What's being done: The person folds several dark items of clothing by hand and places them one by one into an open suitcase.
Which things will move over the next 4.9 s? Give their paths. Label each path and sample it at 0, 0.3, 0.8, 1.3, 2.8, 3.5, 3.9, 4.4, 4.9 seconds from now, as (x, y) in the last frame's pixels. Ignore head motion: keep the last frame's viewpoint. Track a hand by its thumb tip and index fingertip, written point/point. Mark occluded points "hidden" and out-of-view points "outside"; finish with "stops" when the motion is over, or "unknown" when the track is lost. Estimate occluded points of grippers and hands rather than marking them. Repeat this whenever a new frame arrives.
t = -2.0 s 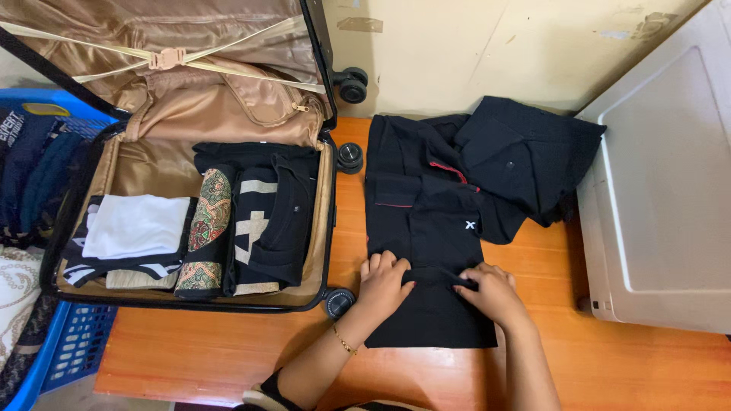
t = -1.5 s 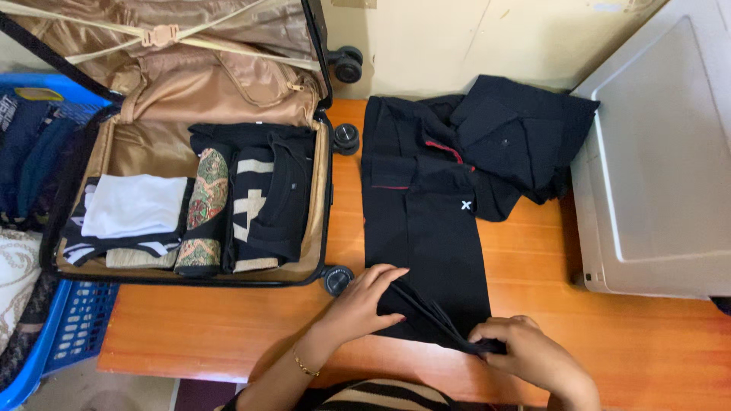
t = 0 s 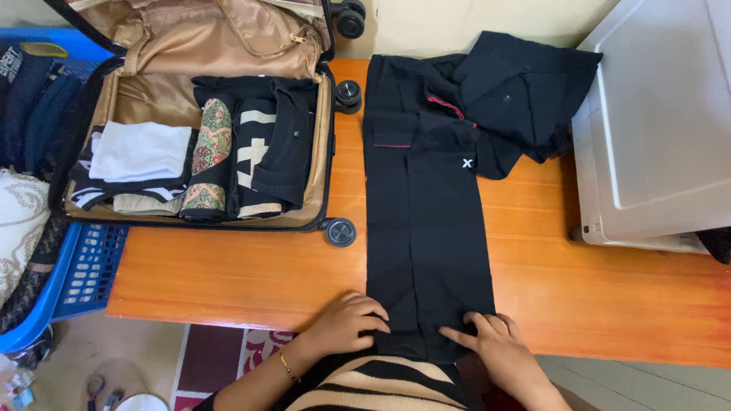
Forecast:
black T-shirt with red trim and white print: (424, 211) (422, 209) (423, 192) (420, 190) (418, 194) (415, 191) (409, 189) stops
left hand: (369, 337)/(383, 333) (372, 338)/(380, 332) (369, 279)/(369, 273) (361, 282)/(359, 275) (367, 295)/(365, 275) (363, 302)/(369, 291) (355, 287)/(356, 282) (351, 272)/(343, 274) (355, 273)/(348, 269)
right hand: (489, 349)/(441, 326) (450, 357)/(426, 331) (479, 289)/(482, 274) (478, 277)/(478, 263) (431, 283)/(427, 268) (477, 314)/(470, 302) (477, 313)/(472, 296) (474, 286)/(480, 286) (479, 281)/(477, 281)

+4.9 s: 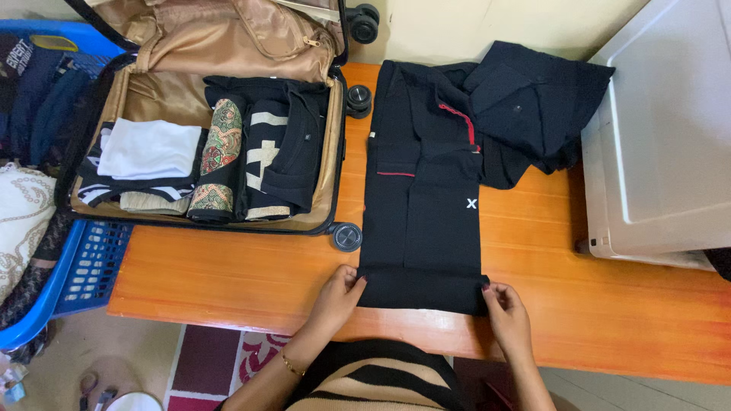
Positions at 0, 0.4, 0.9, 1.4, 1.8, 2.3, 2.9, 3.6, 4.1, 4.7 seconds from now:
black T-shirt with red trim and white print: (423, 192) (422, 191) (422, 192) (420, 189) (423, 201) (423, 201) (422, 202) (423, 203) (423, 201) (428, 213)
left hand: (363, 280)/(356, 275) (365, 270)/(360, 272) (382, 318)/(384, 276) (368, 294)/(372, 277) (369, 273)/(366, 269) (367, 267)/(356, 265) (362, 263)/(356, 268) (363, 264)/(354, 268) (383, 308)/(376, 277) (381, 300)/(378, 286)
right hand: (487, 291)/(486, 291) (487, 282)/(493, 278) (430, 313)/(439, 273) (475, 308)/(465, 286) (482, 296)/(481, 293) (485, 283)/(487, 283) (485, 279)/(485, 281) (479, 281)/(485, 270) (430, 315)/(444, 267) (490, 317)/(485, 306)

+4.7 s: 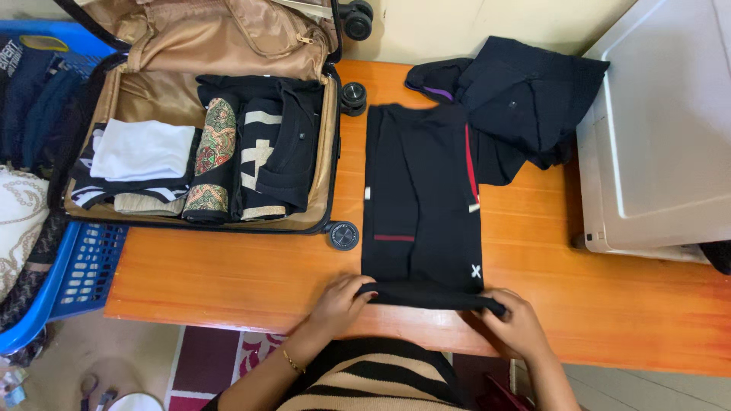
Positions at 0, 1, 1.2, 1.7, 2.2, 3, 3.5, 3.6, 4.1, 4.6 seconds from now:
black T-shirt with red trim and white print: (423, 209) (423, 213) (423, 217) (423, 212) (423, 212) (423, 219) (417, 222) (418, 222) (427, 240) (428, 242)
left hand: (376, 297)/(374, 283) (367, 270)/(360, 277) (367, 271)/(360, 276) (376, 282)/(356, 263) (376, 301)/(377, 273) (379, 256)/(376, 264) (377, 258)/(372, 271) (379, 266)/(370, 259) (395, 313)/(381, 268) (380, 266)/(377, 269)
right hand: (486, 312)/(481, 301) (485, 275)/(502, 266) (439, 296)/(447, 268) (423, 306)/(419, 268) (427, 304)/(417, 260) (440, 280)/(435, 246) (437, 275)/(424, 245) (437, 276)/(423, 244) (446, 306)/(426, 259) (432, 286)/(428, 250)

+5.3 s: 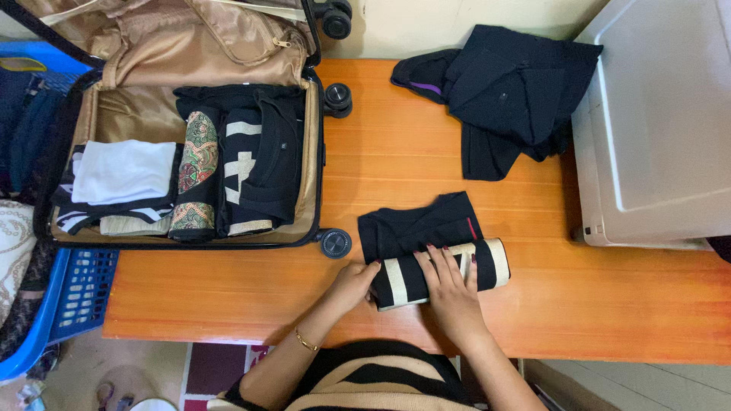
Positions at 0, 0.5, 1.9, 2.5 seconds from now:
black T-shirt with red trim and white print: (427, 255) (429, 260) (429, 251) (410, 279)
left hand: (377, 261)/(376, 287) (370, 268)/(365, 276) (380, 271)/(382, 253) (395, 278)/(381, 255)
right hand: (440, 292)/(421, 252) (433, 302)/(413, 256) (411, 281)/(410, 232) (422, 258)/(409, 260)

